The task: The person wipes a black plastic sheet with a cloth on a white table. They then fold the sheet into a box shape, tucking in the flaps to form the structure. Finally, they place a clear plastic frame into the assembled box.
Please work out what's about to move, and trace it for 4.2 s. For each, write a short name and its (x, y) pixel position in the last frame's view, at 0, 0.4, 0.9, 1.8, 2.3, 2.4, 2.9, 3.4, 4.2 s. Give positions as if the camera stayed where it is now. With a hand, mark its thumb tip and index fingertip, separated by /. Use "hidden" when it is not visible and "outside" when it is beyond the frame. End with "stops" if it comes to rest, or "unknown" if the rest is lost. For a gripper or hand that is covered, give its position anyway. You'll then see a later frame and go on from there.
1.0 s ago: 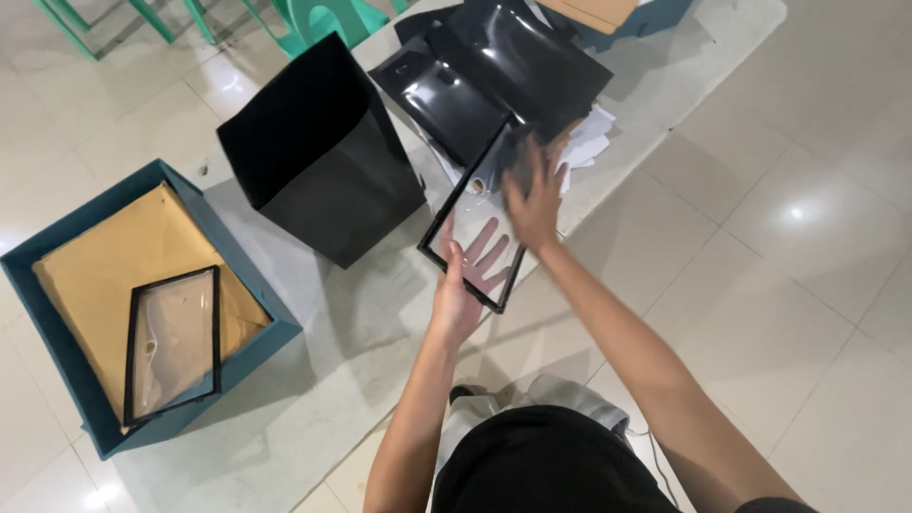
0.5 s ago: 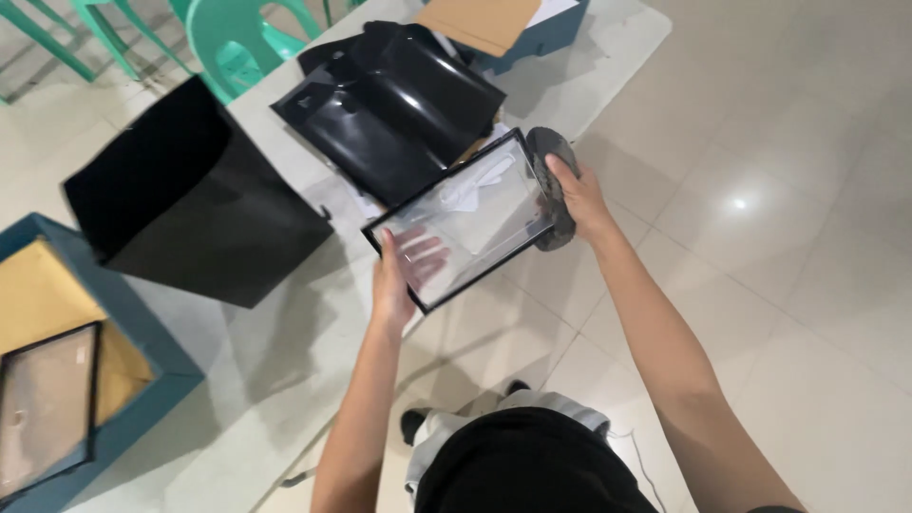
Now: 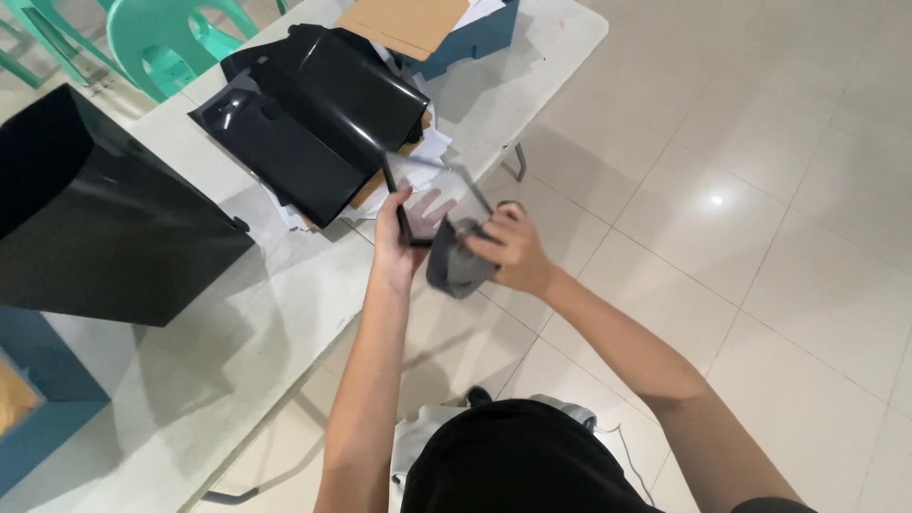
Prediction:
clear plastic panel with black frame: (439, 202) (473, 232) (461, 264) (360, 235) (376, 255) (369, 253) (291, 273) (244, 315) (202, 346)
dark gray cloth: (457, 261) (484, 215) (466, 231) (399, 272) (430, 230) (432, 231) (326, 322) (295, 262) (323, 259)
left hand: (397, 183)/(412, 170) (458, 249)/(435, 208) (462, 302)/(437, 239) (359, 261)/(320, 239) (347, 278)/(321, 248) (334, 275)/(315, 247) (191, 280)/(228, 241) (161, 325)/(197, 267) (114, 372)/(150, 304)
right hand: (469, 257)/(465, 239) (485, 207)/(511, 174) (453, 200)/(459, 172) (389, 277)/(386, 241) (414, 210)/(417, 193) (398, 237)/(398, 208) (343, 344)/(291, 312) (277, 247)/(260, 204) (287, 208)/(304, 195)

